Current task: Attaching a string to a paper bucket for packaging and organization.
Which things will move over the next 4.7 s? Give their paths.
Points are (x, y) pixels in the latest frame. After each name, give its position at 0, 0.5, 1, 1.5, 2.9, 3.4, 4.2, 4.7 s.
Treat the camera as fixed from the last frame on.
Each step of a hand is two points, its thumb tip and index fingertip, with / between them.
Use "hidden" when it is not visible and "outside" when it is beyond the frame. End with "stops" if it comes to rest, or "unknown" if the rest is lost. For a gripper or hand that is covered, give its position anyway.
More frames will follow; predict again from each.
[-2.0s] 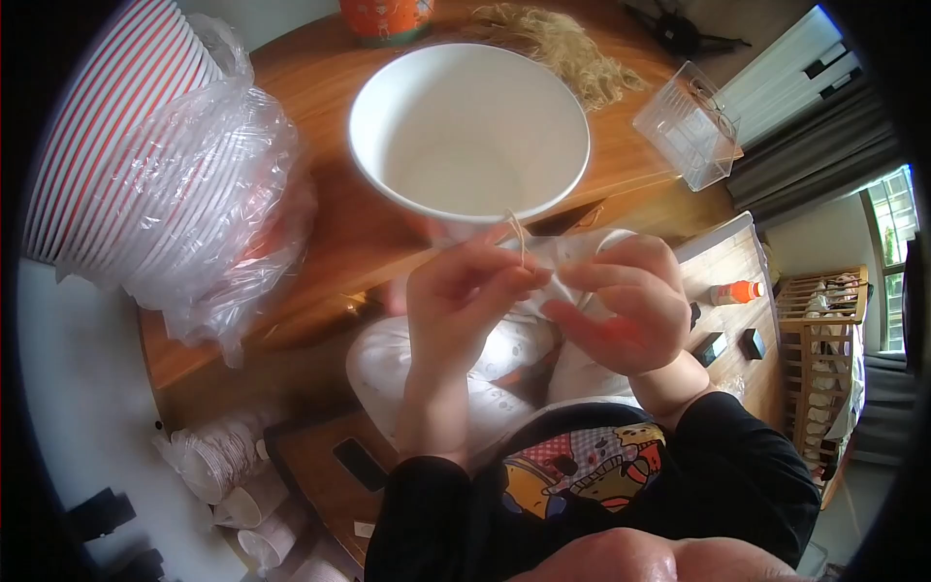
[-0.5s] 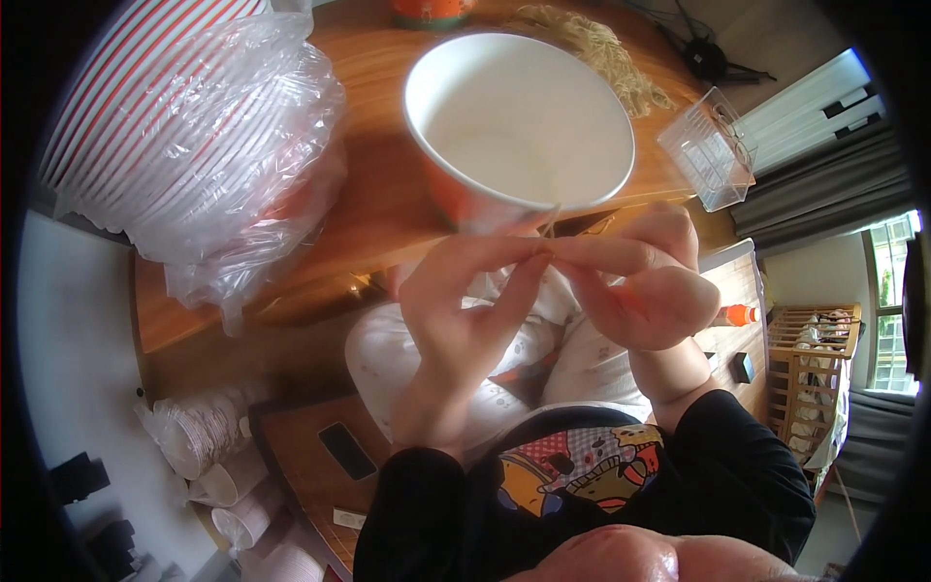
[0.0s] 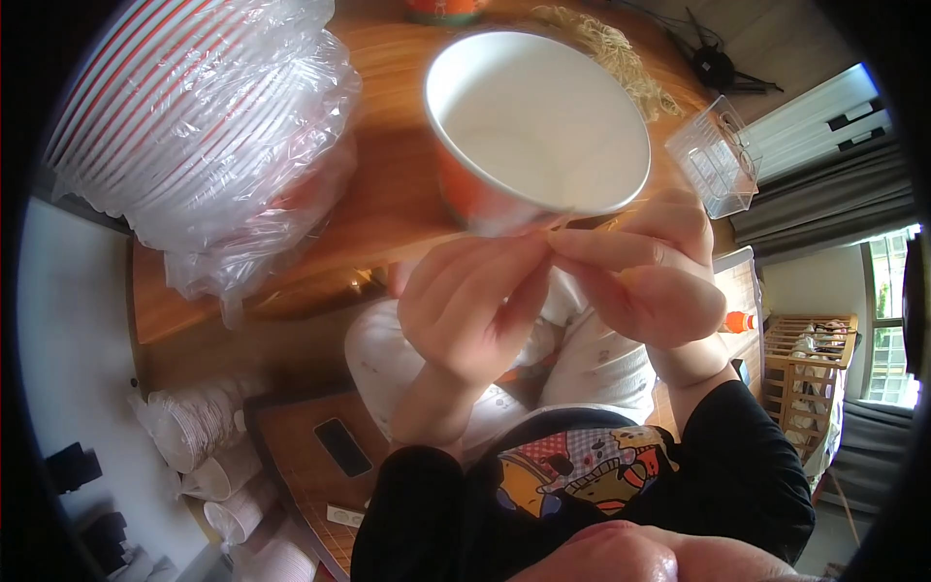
right hand: (563, 259)/(616, 272) (562, 259)/(612, 266) (556, 266)/(573, 254) (555, 264)/(604, 247) (568, 262)/(614, 256) (563, 263)/(617, 257) (573, 261)/(624, 241) (573, 259)/(621, 250)

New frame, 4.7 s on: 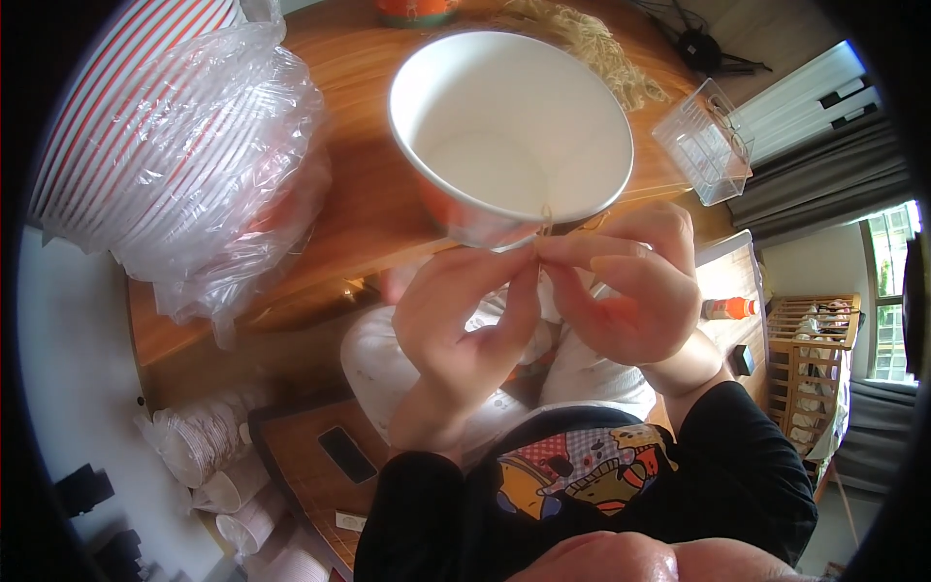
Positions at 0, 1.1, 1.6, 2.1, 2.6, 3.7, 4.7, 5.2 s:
left hand: (506, 268)/(511, 254) (524, 279)/(524, 264) (521, 275)/(524, 269) (531, 276)/(534, 268) (528, 271)/(534, 266) (538, 267)/(544, 242) (537, 243)/(535, 235) (541, 258)/(541, 244)
right hand: (553, 262)/(596, 253) (566, 274)/(597, 268) (571, 279)/(632, 236) (573, 274)/(630, 232) (577, 267)/(639, 222) (560, 256)/(592, 223) (558, 248)/(592, 225) (561, 272)/(599, 243)

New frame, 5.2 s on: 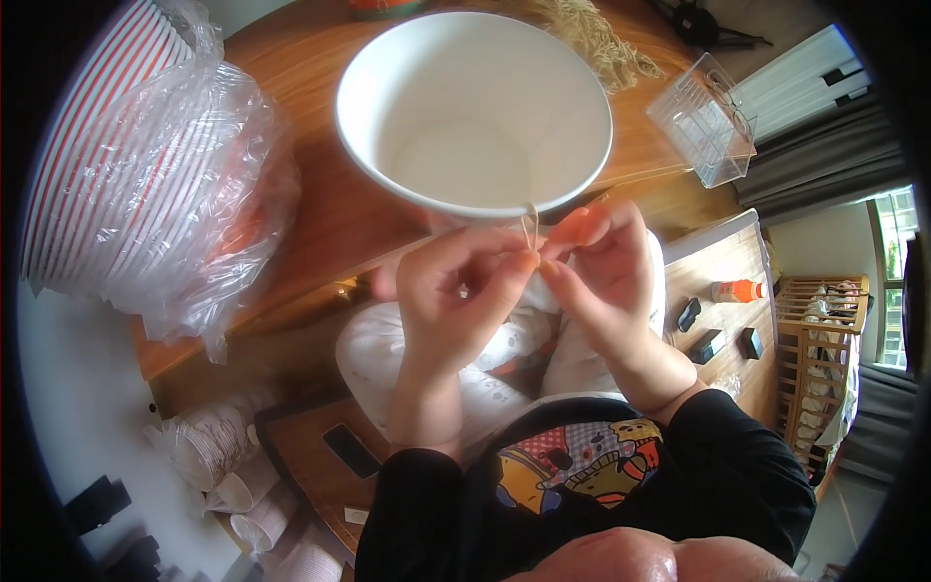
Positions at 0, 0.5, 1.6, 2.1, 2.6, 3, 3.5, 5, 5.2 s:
left hand: (522, 257)/(523, 241) (523, 255)/(521, 246) (516, 262)/(511, 253) (514, 258)/(507, 251) (522, 264)/(517, 253) (520, 263)/(512, 251) (520, 263)/(514, 252) (530, 293)/(534, 286) (536, 282)/(540, 277)
right hand: (546, 270)/(586, 237) (534, 284)/(594, 243) (540, 288)/(617, 259) (532, 292)/(545, 260) (539, 284)/(547, 281) (538, 292)/(542, 290) (525, 304)/(540, 282) (518, 316)/(531, 297) (525, 325)/(539, 311)

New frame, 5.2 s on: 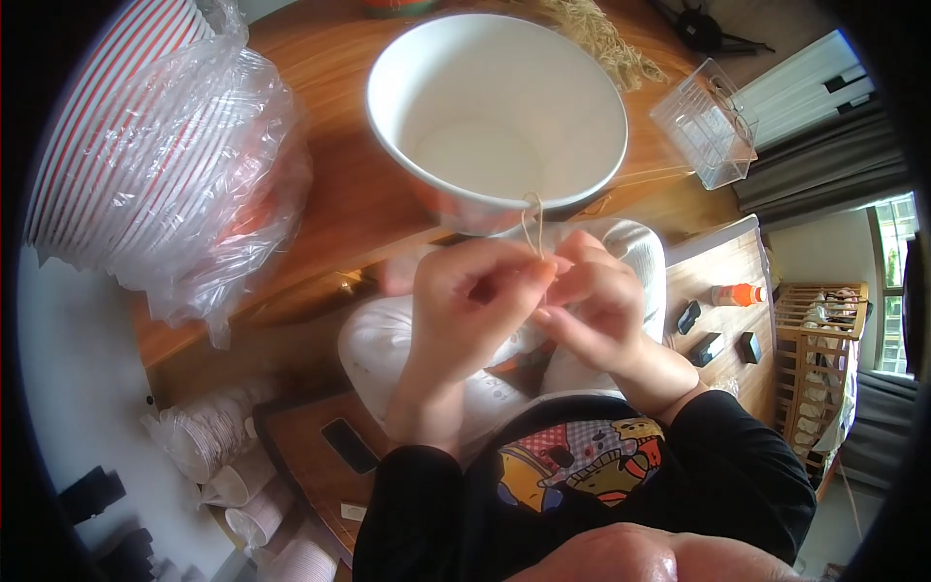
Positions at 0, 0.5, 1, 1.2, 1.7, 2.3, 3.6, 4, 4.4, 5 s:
orange and white paper bucket: (496, 124) (497, 119) (499, 118) (497, 116) (489, 122) (487, 124) (488, 116) (489, 117) (478, 116) (498, 114)
piece of tan twine: (534, 236) (537, 272) (528, 277) (526, 272) (515, 285) (520, 282) (514, 281) (510, 281) (495, 275) (520, 270)
left hand: (542, 271)/(546, 267) (519, 239)/(537, 235) (501, 215)/(519, 215) (496, 211)/(514, 218) (479, 240)/(510, 226) (489, 236)/(504, 229) (481, 221)/(478, 210) (485, 217)/(478, 216) (476, 218)/(454, 231) (470, 220)/(480, 198)
right hand: (530, 314)/(544, 300) (533, 335)/(548, 331) (525, 348)/(551, 339) (531, 338)/(554, 333) (528, 358)/(546, 347) (533, 353)/(550, 342) (543, 353)/(555, 347) (541, 356)/(555, 351) (532, 336)/(540, 332) (556, 326)/(567, 316)

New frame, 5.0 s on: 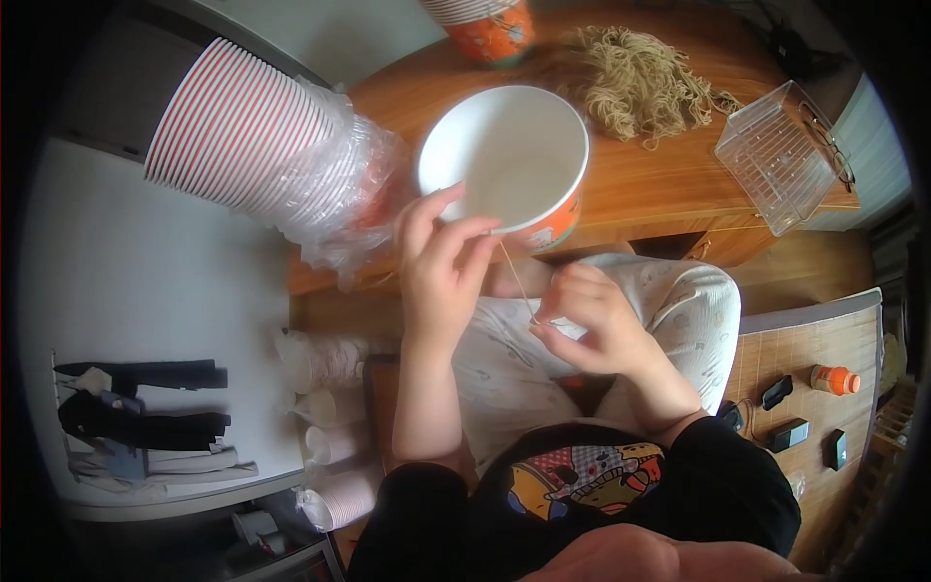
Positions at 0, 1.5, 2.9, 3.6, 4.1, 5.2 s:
orange and white paper bucket: (506, 167) (592, 330) (602, 279) (742, 102) (706, 83) (621, 155)
piece of tan twine: (516, 279) (594, 446) (583, 405) (729, 216) (714, 207) (591, 261)
left hand: (490, 240)/(490, 226) (531, 579)/(564, 546) (551, 329)/(512, 251) (723, 174)/(708, 33) (681, 163)/(665, 22) (633, 271)/(518, 160)
right hand: (544, 330)/(551, 323) (641, 270)/(642, 259) (696, 207)/(693, 204) (798, 87)/(781, 82) (791, 127)/(788, 126) (661, 314)/(673, 260)

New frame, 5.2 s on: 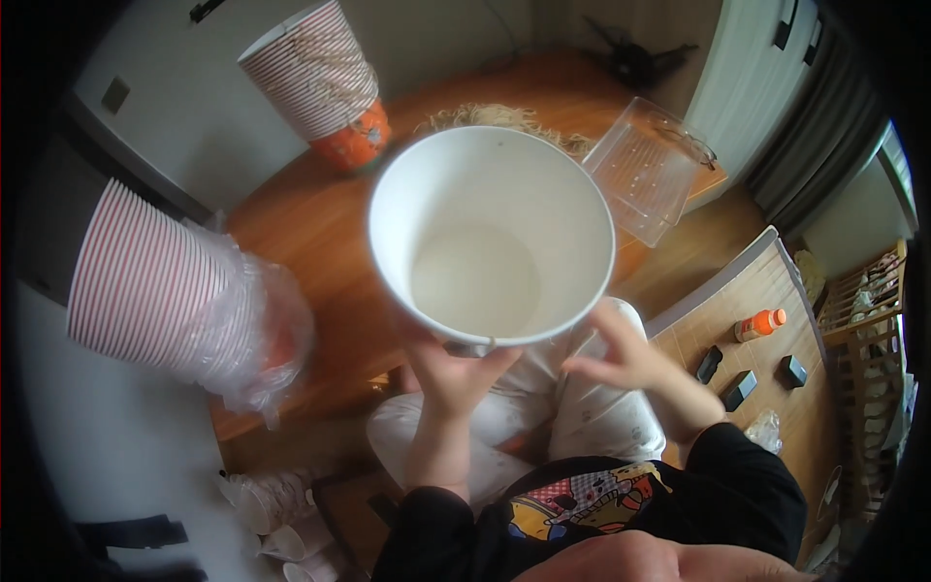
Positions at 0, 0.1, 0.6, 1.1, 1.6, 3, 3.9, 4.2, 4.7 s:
orange and white paper bucket: (489, 240) (485, 251) (435, 294) (473, 380) (426, 310) (409, 279) stops
piece of tan twine: (489, 346) (502, 354) (510, 384) (521, 422) (442, 292) (441, 279) (430, 291) (430, 290) (425, 297)
left hand: (529, 339)/(399, 276) (523, 349)/(393, 289) (475, 385)/(348, 317) (446, 438)/(444, 334) (321, 369)/(311, 317) (493, 379)/(493, 357) (490, 387)/(493, 368) (488, 384)/(481, 377) (474, 394)/(470, 393)
right hand: (568, 363)/(562, 314) (540, 418)/(518, 363) (753, 399)/(704, 392) (554, 340)/(542, 320) (507, 340)/(506, 317) (514, 344)/(509, 315) (480, 391)/(472, 359) (482, 380)/(465, 352) (475, 401)/(478, 335)

